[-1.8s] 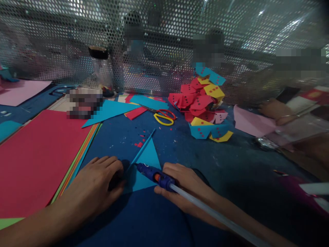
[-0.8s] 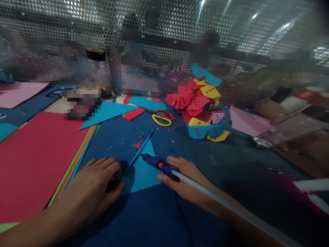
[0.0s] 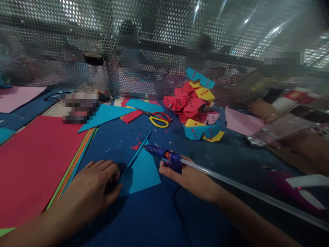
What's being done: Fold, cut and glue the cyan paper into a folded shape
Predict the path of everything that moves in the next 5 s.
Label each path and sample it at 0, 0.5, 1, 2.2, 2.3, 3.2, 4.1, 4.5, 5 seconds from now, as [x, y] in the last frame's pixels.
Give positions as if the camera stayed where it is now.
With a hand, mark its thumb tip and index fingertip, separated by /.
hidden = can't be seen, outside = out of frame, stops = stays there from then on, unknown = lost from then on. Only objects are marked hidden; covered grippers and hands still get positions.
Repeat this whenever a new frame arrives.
blue hot glue gun: [171, 157] [174, 156] [221, 158] [220, 162] stops
cyan paper triangle with folded edge: [140, 173] [140, 172] [139, 174] [138, 178] [137, 177] [136, 179] [134, 181] [136, 180] [136, 179]
left hand: [119, 181]/[115, 184] [119, 180]/[114, 184] [118, 182]/[113, 185] [113, 171]/[112, 178] [112, 171]/[113, 180] [114, 173]/[122, 173] [113, 170]/[124, 170] stops
right hand: [160, 166]/[161, 168] [170, 167]/[170, 157] [220, 172]/[225, 161] [174, 166]/[168, 164] [156, 165]/[151, 163] [154, 160]/[147, 160] [135, 160]/[136, 161] [143, 157]/[141, 158] [155, 151]/[150, 150]

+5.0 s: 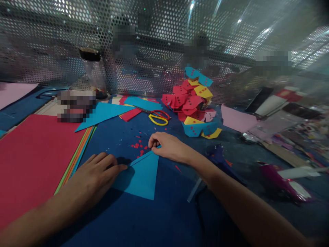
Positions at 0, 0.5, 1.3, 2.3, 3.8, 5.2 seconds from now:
left hand: [116, 170]/[127, 168] [117, 167]/[131, 165] [126, 161]/[135, 162] [119, 167]/[123, 173] [122, 162]/[131, 166] [121, 162]/[131, 165]
right hand: [156, 148]/[151, 148] [152, 149]/[150, 149] [139, 156]/[142, 155] [139, 157]/[142, 156] [137, 159]/[139, 158] [145, 155]/[144, 155]

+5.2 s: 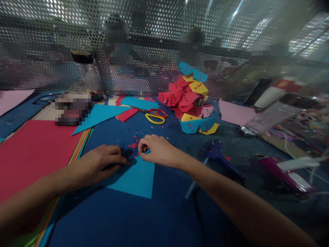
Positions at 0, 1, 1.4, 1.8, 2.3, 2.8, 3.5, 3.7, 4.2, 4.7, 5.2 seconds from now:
left hand: [119, 162]/[129, 165] [119, 163]/[129, 165] [120, 163]/[129, 165] [120, 162]/[130, 165] [126, 159]/[138, 159] [122, 161]/[132, 166] [112, 166]/[122, 172] [107, 168]/[116, 175] [99, 171]/[110, 179] [107, 174]/[114, 180] [107, 174]/[129, 170]
right hand: [142, 155]/[141, 154] [153, 148]/[146, 151] [155, 146]/[148, 149] [158, 145]/[149, 148] [158, 145]/[148, 148] [157, 145]/[148, 148] [157, 145]/[148, 148] [158, 145]/[148, 148] [158, 146]/[148, 148] [142, 151]/[142, 150] [129, 161]/[133, 159]

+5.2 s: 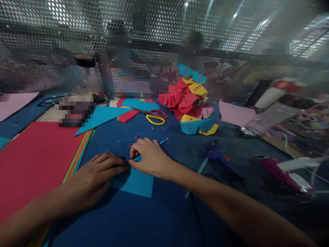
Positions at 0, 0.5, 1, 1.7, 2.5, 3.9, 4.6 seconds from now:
left hand: [109, 173]/[129, 169] [106, 174]/[130, 168] [109, 173]/[128, 171] [106, 172]/[121, 175] [98, 172]/[106, 183] [102, 168]/[112, 168] [122, 166]/[120, 166]
right hand: [130, 161]/[134, 159] [138, 159]/[136, 159] [149, 152]/[142, 154] [155, 148]/[147, 150] [161, 146]/[152, 146] [156, 145]/[155, 147] [154, 150]/[154, 149]

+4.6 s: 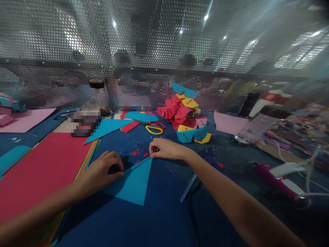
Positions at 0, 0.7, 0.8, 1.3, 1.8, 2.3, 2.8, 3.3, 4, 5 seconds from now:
cyan paper triangle with folded edge: [130, 183] [133, 168] [132, 168] [135, 172] [134, 175] [135, 176] [137, 171] stops
left hand: [123, 171]/[121, 172] [127, 156]/[127, 159] [129, 155]/[129, 157] [131, 158]/[133, 159] [133, 159]/[135, 160] [131, 159]/[134, 160] [131, 161]/[137, 166] [132, 181]/[137, 170] [130, 201]/[139, 173] [129, 206]/[140, 179]
right hand: [152, 157]/[153, 156] [156, 145]/[154, 145] [158, 149]/[156, 150] [148, 177]/[142, 173] [138, 205]/[137, 179] [146, 178]/[140, 177] [143, 179]/[144, 176] [143, 178]/[142, 175] [142, 179]/[141, 170] [144, 178]/[140, 174]

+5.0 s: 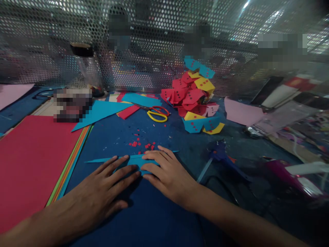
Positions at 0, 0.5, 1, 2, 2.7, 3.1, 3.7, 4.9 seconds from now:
left hand: [128, 203]/[141, 175] [129, 204]/[141, 177] [128, 201]/[140, 178] [125, 198]/[132, 183] [122, 196]/[129, 184] [121, 187]/[137, 177] [125, 193]/[140, 179] [118, 192]/[121, 191]
right hand: [146, 174]/[141, 169] [145, 174]/[142, 170] [143, 183]/[141, 181] [148, 181]/[153, 183] [154, 172]/[157, 179] [153, 169]/[150, 171] [149, 180]/[141, 178] [159, 177]/[158, 183]

